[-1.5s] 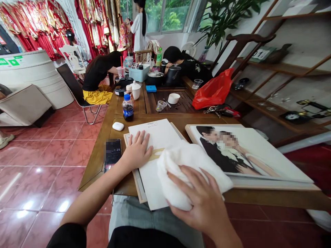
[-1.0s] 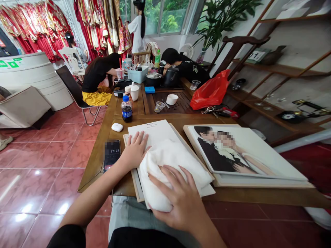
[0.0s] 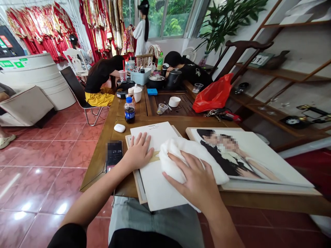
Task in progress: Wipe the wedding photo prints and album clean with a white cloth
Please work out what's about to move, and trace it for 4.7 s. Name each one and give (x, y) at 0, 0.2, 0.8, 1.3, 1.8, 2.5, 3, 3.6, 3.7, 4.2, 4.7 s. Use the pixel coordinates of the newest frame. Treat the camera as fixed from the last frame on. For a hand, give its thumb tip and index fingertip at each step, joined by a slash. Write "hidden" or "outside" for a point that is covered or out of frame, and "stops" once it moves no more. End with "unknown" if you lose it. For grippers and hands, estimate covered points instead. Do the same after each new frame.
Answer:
white cloth: (190, 162) (185, 161) (184, 158) (187, 157) (179, 154) (183, 157) (171, 137) (173, 142) (178, 148) (187, 181) (174, 151)
right hand: (167, 172)/(168, 155) (162, 173)/(161, 156) (161, 167)/(162, 152) (163, 163)/(167, 148) (162, 174)/(160, 153) (166, 168)/(165, 148) (157, 146)/(156, 132) (163, 154)/(160, 143) (167, 162)/(162, 149) (187, 218)/(169, 193) (163, 165)/(155, 151)

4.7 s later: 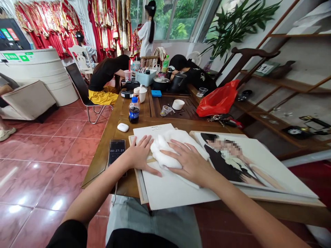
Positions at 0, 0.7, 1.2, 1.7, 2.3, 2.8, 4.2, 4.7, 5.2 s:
white cloth: (178, 152) (167, 131) (180, 150) (190, 176) (205, 177) (178, 181) (179, 179) (193, 176) (203, 173)
left hand: (163, 176)/(154, 140) (163, 174)/(154, 139) (163, 175)/(154, 140) (158, 154)/(154, 141) stops
right hand: (166, 166)/(159, 152) (153, 134)/(152, 126) (170, 160)/(166, 147) (178, 202)/(169, 181) (183, 195)/(180, 176) (162, 214)/(155, 187) (160, 209)/(154, 184) (170, 192)/(168, 173) (177, 178)/(179, 163)

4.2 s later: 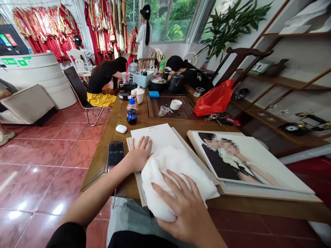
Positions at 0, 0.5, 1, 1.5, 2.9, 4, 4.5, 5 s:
white cloth: (177, 180) (191, 176) (201, 172) (196, 163) (176, 148) (171, 134) (167, 133) (148, 132)
right hand: (160, 211)/(152, 185) (169, 193)/(166, 174) (176, 178)/(177, 163) (173, 166)/(175, 153) (161, 159)/(158, 145) (158, 137)/(158, 128) (152, 135)/(153, 126) (134, 134)/(133, 130)

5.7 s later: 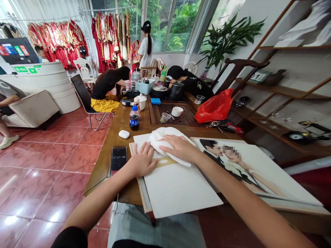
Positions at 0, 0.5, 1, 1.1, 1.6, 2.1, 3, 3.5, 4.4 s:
white cloth: (171, 143) (181, 158) (182, 155) (184, 156) (181, 179) (178, 189) (183, 192) (196, 187) (185, 185)
right hand: (160, 147)/(157, 142) (169, 168)/(165, 158) (169, 160)/(167, 151) (170, 158)/(169, 150) (176, 215)/(165, 192) (164, 230)/(154, 199) (169, 226)/(160, 199) (174, 208)/(170, 189) (160, 201)/(159, 182)

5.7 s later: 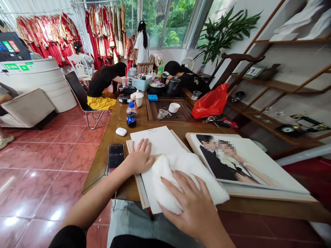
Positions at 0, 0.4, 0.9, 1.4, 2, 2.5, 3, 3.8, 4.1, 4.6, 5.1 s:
white cloth: (187, 180) (204, 181) (177, 188) (198, 185) (206, 180) (186, 177) (187, 168) (180, 158) (183, 153) (177, 146) (171, 140)
right hand: (163, 199)/(161, 180) (179, 194)/(178, 177) (159, 221)/(152, 194) (170, 200)/(169, 182) (178, 183)/(178, 169) (162, 191)/(160, 173) (164, 176)/(163, 162) (163, 168)/(160, 154) (163, 154)/(163, 145) (164, 150)/(163, 139) (160, 146)/(158, 135)

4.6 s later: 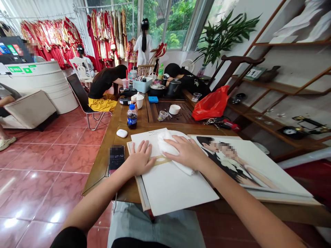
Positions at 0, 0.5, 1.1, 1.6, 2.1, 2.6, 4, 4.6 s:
white cloth: (177, 148) (172, 142) (154, 136) (164, 136) (171, 148) (174, 151) (198, 178) (197, 185)
right hand: (164, 152)/(164, 141) (160, 148)/(158, 137) (140, 137)/(139, 133) (150, 136)/(149, 132) (161, 153)/(158, 146) (161, 158)/(157, 150) (179, 191)/(174, 175) (177, 207)/(171, 188)

